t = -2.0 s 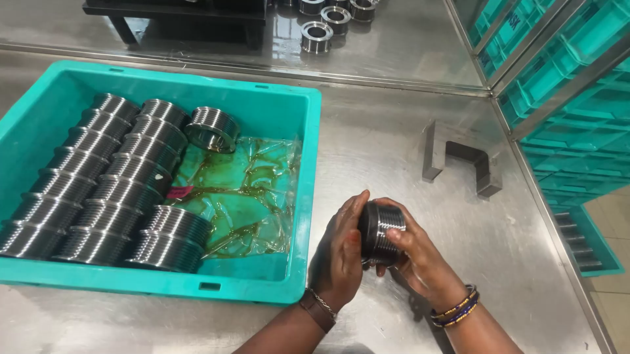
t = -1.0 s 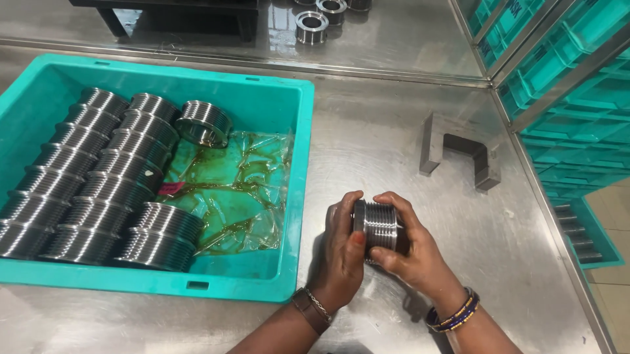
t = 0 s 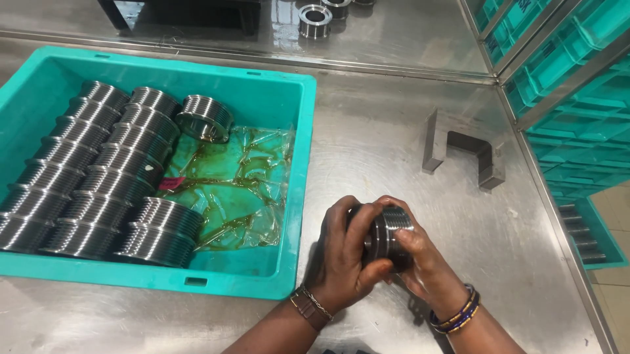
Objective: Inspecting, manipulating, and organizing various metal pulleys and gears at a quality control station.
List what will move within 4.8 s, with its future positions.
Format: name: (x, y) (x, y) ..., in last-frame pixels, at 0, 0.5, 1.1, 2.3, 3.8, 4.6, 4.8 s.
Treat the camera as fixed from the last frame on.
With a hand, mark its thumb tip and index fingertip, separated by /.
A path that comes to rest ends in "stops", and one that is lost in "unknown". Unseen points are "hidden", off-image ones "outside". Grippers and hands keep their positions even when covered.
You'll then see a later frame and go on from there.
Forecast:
black plug gauge: (362, 232) (345, 223) hidden (339, 220) (346, 226) (358, 222) (363, 222)
grooved steel pulley: (390, 234) (396, 271) (364, 290) stops
grooved steel pulley: (169, 216) (169, 216) (169, 216) (411, 190) (374, 229) (389, 227) (388, 224)
left hand: (389, 264)/(373, 201) (323, 208)/(339, 192) (330, 205)/(332, 188) (315, 207)/(326, 189) (336, 224)/(345, 191) (359, 228)/(369, 191) (356, 224)/(365, 187)
right hand: (402, 233)/(378, 204) (392, 295)/(374, 233) (310, 234)/(308, 218) (414, 206)/(433, 171) (366, 264)/(377, 207) (391, 223)/(383, 195) (383, 228)/(385, 195)

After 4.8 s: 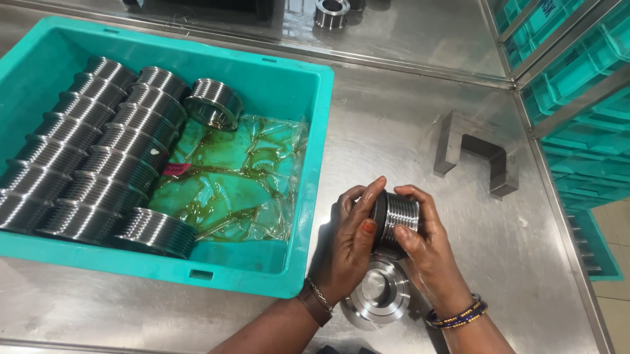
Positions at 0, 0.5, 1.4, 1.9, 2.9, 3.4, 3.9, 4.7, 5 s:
black plug gauge: (378, 218) (365, 203) (357, 212) (359, 214) (350, 214) (352, 215) (354, 217) (358, 210) (363, 211)
grooved steel pulley: (401, 222) (381, 214) (468, 171) (470, 163) (387, 101) stops
grooved steel pulley: (214, 104) (214, 104) (214, 104) (214, 104) (214, 104) (212, 97) (403, 213) (379, 216) (383, 215)
left hand: (372, 220)/(381, 182) (365, 211)/(368, 177) (336, 197)/(352, 175) (340, 197)/(354, 175) (335, 200)/(340, 182) (340, 199)/(334, 185) (338, 200)/(345, 178) (353, 213)/(355, 178) (358, 221)/(361, 176)
right hand: (397, 226)/(399, 192) (377, 241)/(389, 193) (458, 187)/(465, 175) (456, 178)/(466, 166) (247, 103)/(251, 85) (206, 78)/(189, 68) (410, 206)/(400, 182) (378, 226)/(372, 182) (385, 213)/(373, 185)

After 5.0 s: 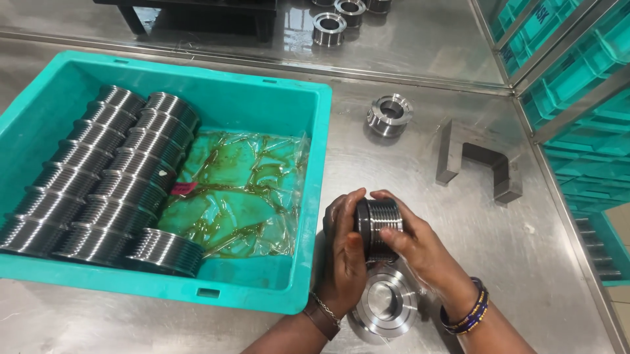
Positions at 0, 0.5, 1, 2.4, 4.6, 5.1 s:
black plug gauge: (362, 226) (354, 226) (358, 227) (357, 227) hidden (358, 244)
grooved steel pulley: (384, 228) (396, 223) (458, 204) (357, 152) (406, 47) (406, 47)
grooved steel pulley: (164, 252) (164, 252) (164, 252) (164, 252) (162, 244) (328, 155)
left hand: (356, 237)/(360, 191) (336, 214)/(350, 192) stops
right hand: (384, 227)/(373, 199) (392, 252)/(401, 188) (452, 221)/(474, 192) (361, 177)/(362, 155) (142, 272)/(131, 234) (320, 158)/(319, 106)

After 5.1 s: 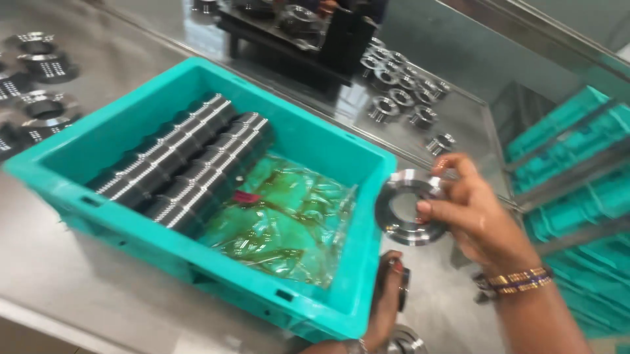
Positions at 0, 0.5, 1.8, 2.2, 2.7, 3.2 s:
black plug gauge: (404, 288) (405, 287) (428, 274) (408, 276) (405, 281) (407, 281)
grooved steel pulley: (413, 206) (460, 267) (421, 287) (429, 290) (478, 293) (492, 271)
left hand: (397, 265)/(400, 258) (398, 267)/(402, 256) (430, 280)/(423, 246) (399, 261)/(409, 252) stops
right hand: (425, 205)/(430, 170) (480, 270)/(472, 245) (431, 281)/(411, 260) (435, 313)/(445, 259) (475, 305)/(494, 295) (485, 280)/(493, 271)

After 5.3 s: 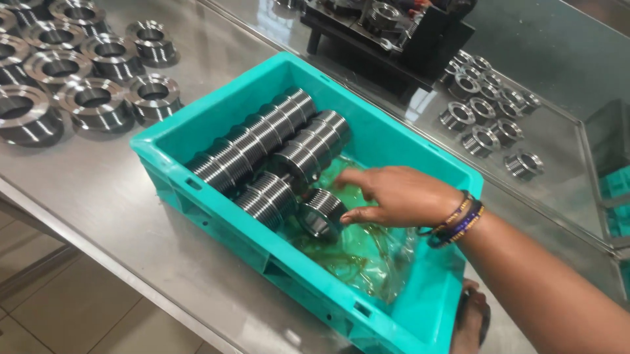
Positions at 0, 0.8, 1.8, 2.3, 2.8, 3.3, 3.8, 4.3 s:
black plug gauge: hidden (472, 323) (494, 310) (510, 316) (514, 314) (497, 310) (482, 315) (477, 313)
grooved steel pulley: (321, 212) (574, 266) (516, 325) (519, 327) (529, 326) (521, 328) outside outside
right hand: (348, 224)/(327, 186) (585, 268)/(580, 239) (511, 347)/(515, 282) (519, 320)/(488, 287) (508, 340)/(517, 284) outside/(525, 306) outside outside

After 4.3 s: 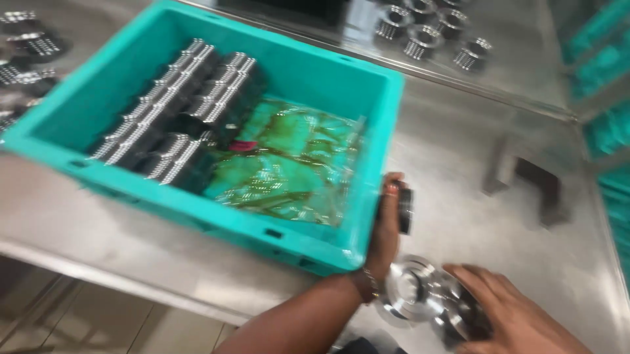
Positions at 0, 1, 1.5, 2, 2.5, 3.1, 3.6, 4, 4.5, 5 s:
black plug gauge: (404, 208) (401, 208) (400, 207) (400, 197) (414, 202) (423, 204) (435, 211) (435, 195) (418, 211) (412, 208)
grooved steel pulley: (179, 150) (247, 134) (458, 154) (418, 207) (429, 213) (437, 217) (445, 225) (444, 214) (458, 229) (509, 210)
left hand: (390, 188)/(402, 178) (398, 194)/(405, 198) (383, 184)/(398, 178) (388, 184)/(402, 172) (402, 192)/(415, 174) (413, 194)/(425, 166) (426, 205)/(432, 168) (436, 201)/(438, 168) (395, 192)/(414, 179) (392, 186)/(408, 176)
right hand: (463, 344)/(453, 269) (228, 90)/(233, 86) (477, 157)/(486, 126) (424, 233)/(444, 210) (421, 229)/(435, 183) (442, 216)/(438, 184) (472, 197)/(432, 192) (438, 225)/(448, 186) (454, 248)/(479, 194) (501, 225)/(518, 216)

